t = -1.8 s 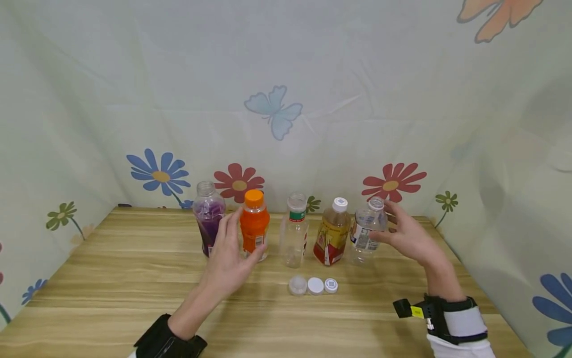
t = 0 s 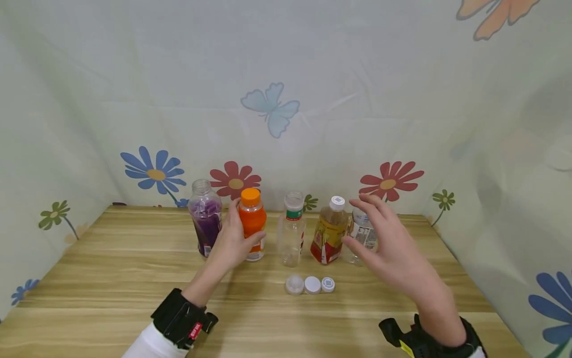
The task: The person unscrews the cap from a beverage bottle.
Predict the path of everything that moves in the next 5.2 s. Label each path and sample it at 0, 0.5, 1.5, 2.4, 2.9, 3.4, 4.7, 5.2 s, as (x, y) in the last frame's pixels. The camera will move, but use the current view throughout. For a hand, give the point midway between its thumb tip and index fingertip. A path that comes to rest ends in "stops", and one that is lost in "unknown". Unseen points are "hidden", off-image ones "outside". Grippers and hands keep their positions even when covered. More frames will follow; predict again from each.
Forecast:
orange drink bottle: (253, 227) (253, 229) (261, 238) (263, 250) (267, 253) (271, 252) stops
orange bottle cap: (250, 195) (251, 198) (275, 215) (293, 232) (299, 238) (308, 233) (315, 237) (317, 235)
left hand: (258, 214) (259, 217) (270, 233) (279, 245) (283, 249) (278, 250) (281, 253) (282, 252)
right hand: (349, 221) (341, 224) (311, 235) (296, 232) (297, 236) (306, 231) (309, 236) (310, 235)

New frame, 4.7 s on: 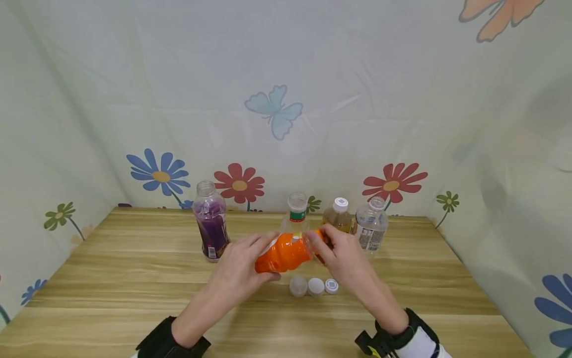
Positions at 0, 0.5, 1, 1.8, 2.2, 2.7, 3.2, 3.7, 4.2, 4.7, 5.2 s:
right hand: (312, 237) (313, 236) (322, 243) (323, 244) (325, 244) (326, 244) (326, 245) (321, 243) (316, 237) (311, 236) (311, 238)

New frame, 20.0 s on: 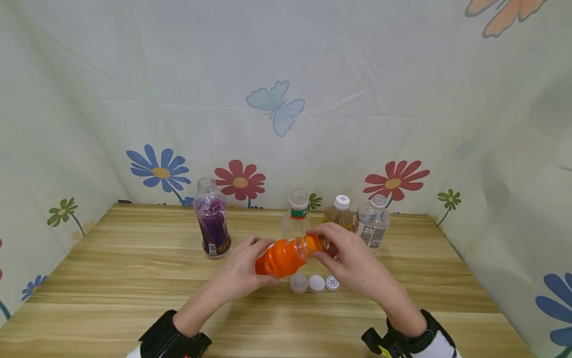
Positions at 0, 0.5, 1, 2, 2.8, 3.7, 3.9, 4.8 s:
orange drink bottle: (277, 260) (276, 259) (273, 252) (264, 240) (262, 233) (260, 229) stops
orange bottle cap: (315, 244) (317, 242) (323, 238) (339, 253) (345, 274) (342, 281) stops
left hand: (282, 260) (281, 258) (278, 251) (270, 239) (268, 229) (264, 225) stops
right hand: (313, 244) (316, 242) (322, 238) (337, 253) (346, 272) (345, 279) (343, 281) (337, 264)

